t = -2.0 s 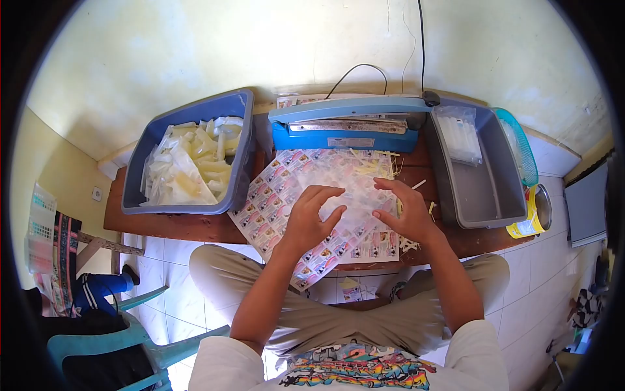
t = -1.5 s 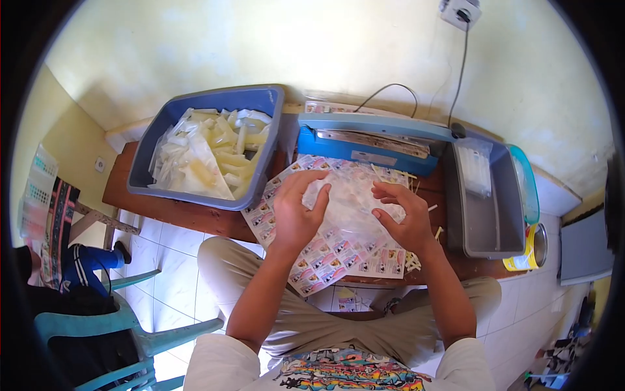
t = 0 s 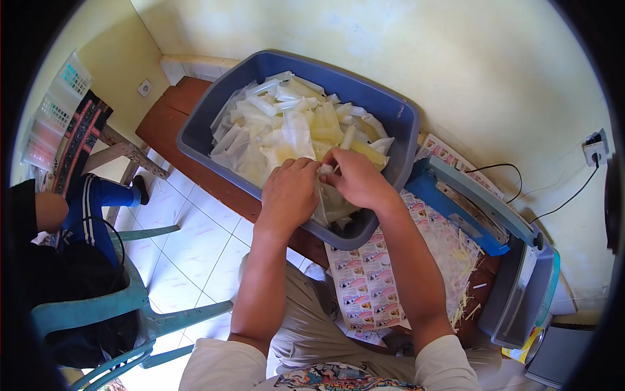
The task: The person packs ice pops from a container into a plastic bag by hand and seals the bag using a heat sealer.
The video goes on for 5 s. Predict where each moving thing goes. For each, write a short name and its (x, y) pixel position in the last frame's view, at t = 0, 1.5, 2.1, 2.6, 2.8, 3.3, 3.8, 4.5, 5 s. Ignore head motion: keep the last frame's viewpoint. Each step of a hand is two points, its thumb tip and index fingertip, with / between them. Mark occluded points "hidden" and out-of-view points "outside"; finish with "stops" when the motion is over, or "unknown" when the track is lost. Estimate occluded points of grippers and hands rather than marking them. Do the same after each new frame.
clear plastic bag: (444, 256) (439, 277) (445, 282) (439, 276) (437, 276) (436, 274) (439, 273) (428, 267) (428, 267)
white ice pop: (325, 172) (459, 297) (458, 305) (450, 293) (449, 289) (451, 276) (454, 267) (464, 270) (464, 270)
left hand: (311, 180)/(316, 166) (428, 303)/(439, 290) (445, 284)/(444, 280) (427, 288)/(444, 287) (427, 288)/(448, 285) (421, 283)/(442, 285) (429, 285)/(446, 282) (454, 282)/(462, 273) (418, 196)/(428, 182)
right hand: (322, 180)/(328, 167) (457, 301)/(466, 295) (455, 309)/(464, 302) (448, 292)/(459, 290) (443, 297)/(455, 288) (444, 292)/(461, 273) (448, 286)/(458, 278) (468, 292)/(475, 285) (457, 241)/(472, 220)

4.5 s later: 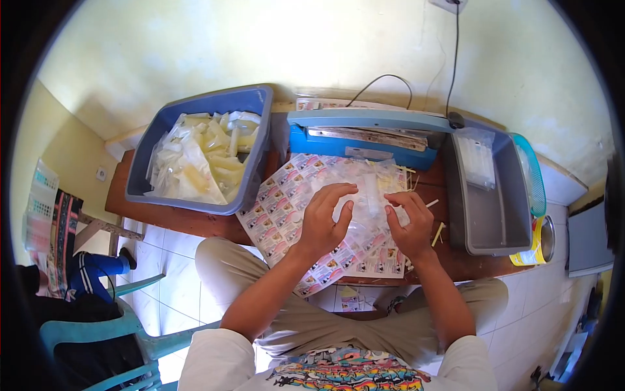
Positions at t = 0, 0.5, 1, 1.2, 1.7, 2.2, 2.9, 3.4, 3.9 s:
clear plastic bag: (365, 205) (365, 205) (365, 205) (365, 205) (365, 205) (365, 205) (365, 205) (365, 205) (377, 195)
white ice pop: (245, 117) (245, 117) (245, 117) (245, 117) (239, 123) (229, 115) (279, 127) (374, 196) (397, 215)
left hand: (350, 203)/(354, 190) (244, 144)/(246, 129) (199, 129)/(203, 112) (203, 134)/(206, 116) (206, 139)/(209, 122) (208, 136)/(209, 122) (270, 131)/(270, 124) (367, 209)/(362, 194) (368, 217)/(370, 208)
right hand: (388, 209)/(388, 198) (302, 158)/(298, 133) (231, 117)/(226, 101) (231, 118)/(227, 107) (235, 117)/(235, 113) (217, 119)/(218, 111) (268, 143)/(270, 118) (370, 208)/(376, 188) (396, 222)/(399, 210)

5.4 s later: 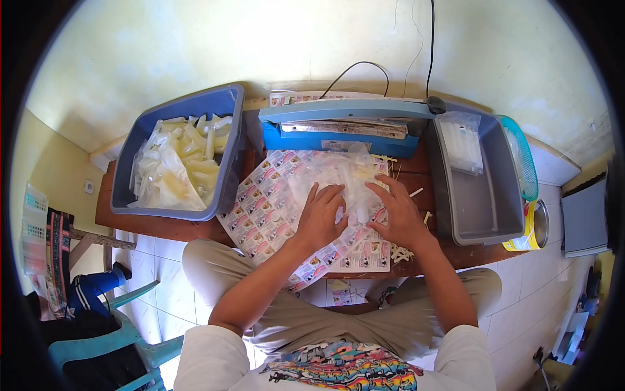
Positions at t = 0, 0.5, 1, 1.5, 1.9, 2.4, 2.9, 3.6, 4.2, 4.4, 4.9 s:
clear plastic bag: (355, 188) (354, 189) (356, 187) (358, 190) (332, 183) stops
white ice pop: (361, 205) (358, 187) (357, 181) (357, 181) (357, 181) hidden hidden hidden hidden hidden hidden
white ice pop: hidden hidden hidden hidden hidden hidden hidden (203, 126) (193, 125) (190, 125) (185, 131)
left hand: (344, 217)/(340, 210) (355, 212)/(347, 191) (355, 212)/(349, 191) (338, 203)/(346, 193) (330, 196)/(339, 185) (243, 157)/(246, 143) (182, 134)/(184, 124) (186, 139)/(187, 132) (185, 145)/(190, 132) (185, 142)/(184, 125) (193, 139)/(189, 132)
right hand: (372, 220)/(371, 186) (369, 210)/(371, 194) (371, 207)/(373, 200) (386, 214)/(380, 196) (390, 212)/(384, 190) (315, 186)/(309, 164) (194, 129)/(190, 119) (207, 130)/(209, 121) (200, 123)/(198, 117) (194, 122)/(194, 114) (177, 126)/(180, 117)

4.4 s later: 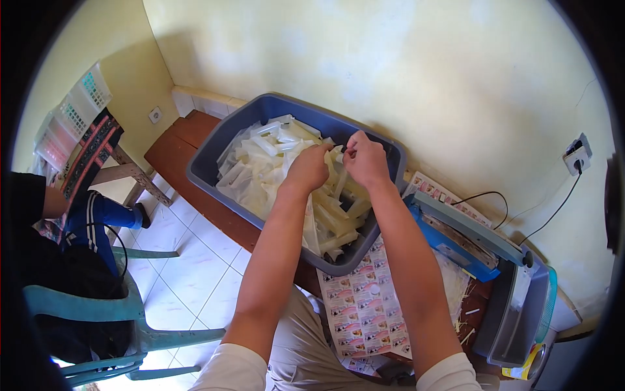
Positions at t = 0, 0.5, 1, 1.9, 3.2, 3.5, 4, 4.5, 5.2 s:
clear plastic bag: (449, 283) (449, 283) (449, 283) (444, 295) stops
white ice pop: (339, 153) (346, 164) (407, 225) (460, 322) (456, 315) (460, 304) (462, 297) stops
left hand: (323, 166)/(328, 146) (343, 175)/(341, 164) (415, 223)/(407, 219) (432, 314)/(440, 303) (430, 312)/(441, 293) (434, 314)/(442, 293) (438, 305)/(442, 293) (433, 315)/(444, 292) (434, 300)/(440, 283)
right hand: (346, 154)/(351, 146) (348, 157)/(355, 149) (406, 249)/(424, 222) (453, 326)/(462, 311) (444, 321)/(460, 306) (447, 316)/(462, 303) (450, 311)/(458, 304) (459, 317)/(465, 305) (448, 313)/(460, 298)

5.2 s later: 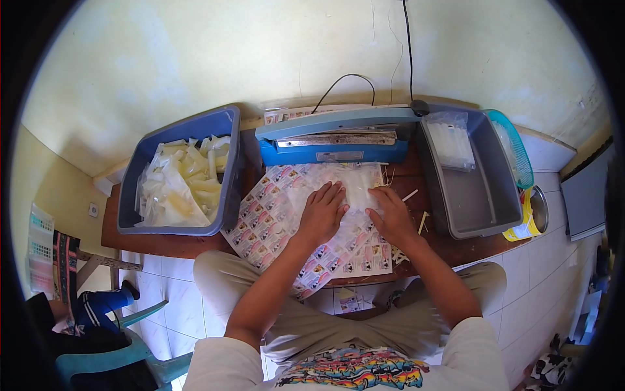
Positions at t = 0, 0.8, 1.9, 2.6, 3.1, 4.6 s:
clear plastic bag: (357, 195) (355, 195) (337, 194) stops
left hand: (345, 208)/(342, 189) (352, 211)/(346, 185) (235, 171)/(228, 156) (197, 168)/(199, 157) (201, 183)/(205, 167) (189, 180)/(194, 166)

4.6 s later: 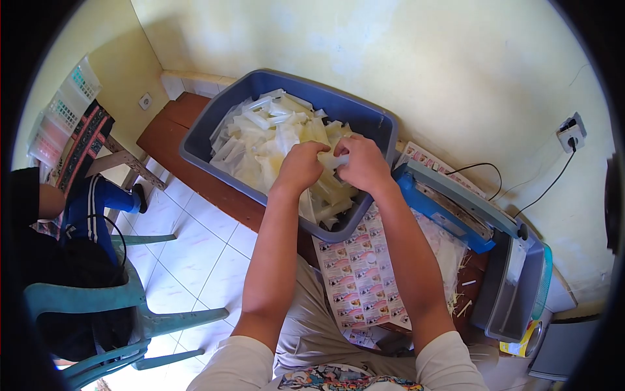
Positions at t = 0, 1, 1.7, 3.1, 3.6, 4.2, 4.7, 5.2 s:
clear plastic bag: (441, 256) (441, 256) (447, 273) (443, 269) (441, 268) (442, 268) (448, 273) (448, 273)
white ice pop: (337, 161) (465, 245) (453, 290) (437, 281) (444, 267) (447, 261) (447, 261) hidden
left hand: (314, 158)/(325, 146) (438, 265)/(446, 254) (435, 268)/(434, 265) (421, 282)/(429, 271) (423, 280)/(435, 262) (427, 280)/(435, 262) (437, 269)/(445, 262) (410, 208)/(416, 199)
right hand: (344, 170)/(339, 156) (459, 250)/(464, 233) (445, 293)/(451, 283) (427, 294)/(441, 275) (430, 284)/(450, 260) (436, 278)/(450, 262) (450, 285)/(463, 263) (430, 249)/(447, 221)

